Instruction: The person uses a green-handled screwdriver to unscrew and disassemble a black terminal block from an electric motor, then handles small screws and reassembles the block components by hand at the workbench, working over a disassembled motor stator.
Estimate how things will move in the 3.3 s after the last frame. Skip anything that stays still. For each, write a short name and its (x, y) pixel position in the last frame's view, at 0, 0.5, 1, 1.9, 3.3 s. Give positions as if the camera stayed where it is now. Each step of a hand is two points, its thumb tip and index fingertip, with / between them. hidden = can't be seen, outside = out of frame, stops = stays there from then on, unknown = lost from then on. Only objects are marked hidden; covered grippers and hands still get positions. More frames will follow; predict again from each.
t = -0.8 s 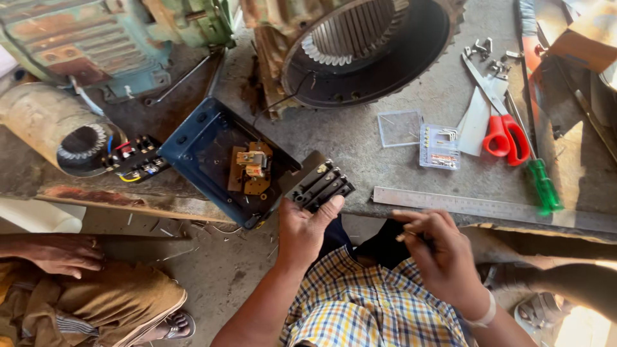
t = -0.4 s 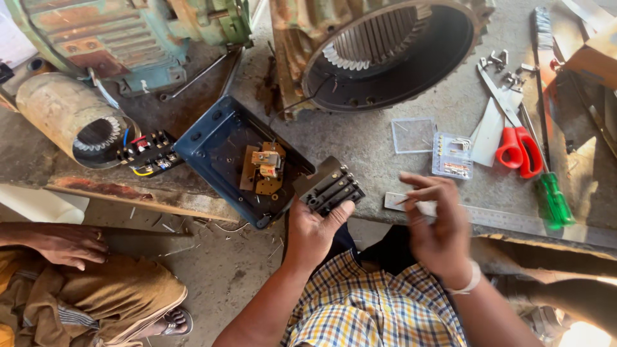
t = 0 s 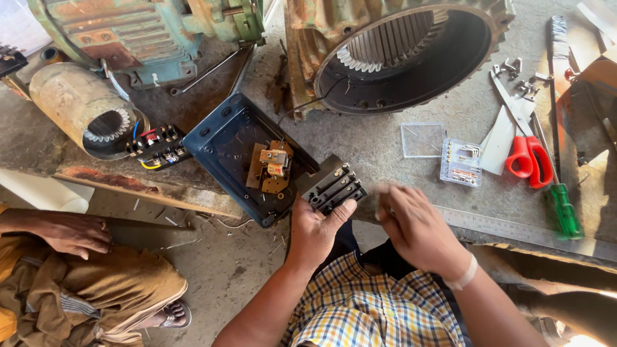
black terminal block: (331, 187) (349, 192) (357, 197) (362, 196) (366, 190)
small copper contact piece: (402, 201) (390, 196) (391, 208) (392, 206) (396, 198)
left hand: (350, 204)/(336, 182) (366, 218)/(358, 197) (374, 224)/(365, 193) (378, 222)/(370, 195) (383, 217)/(378, 201)
right hand: (386, 219)/(385, 209) (396, 201)/(392, 198) (394, 218)/(390, 213) (397, 214)/(389, 213) (399, 203)/(404, 203)

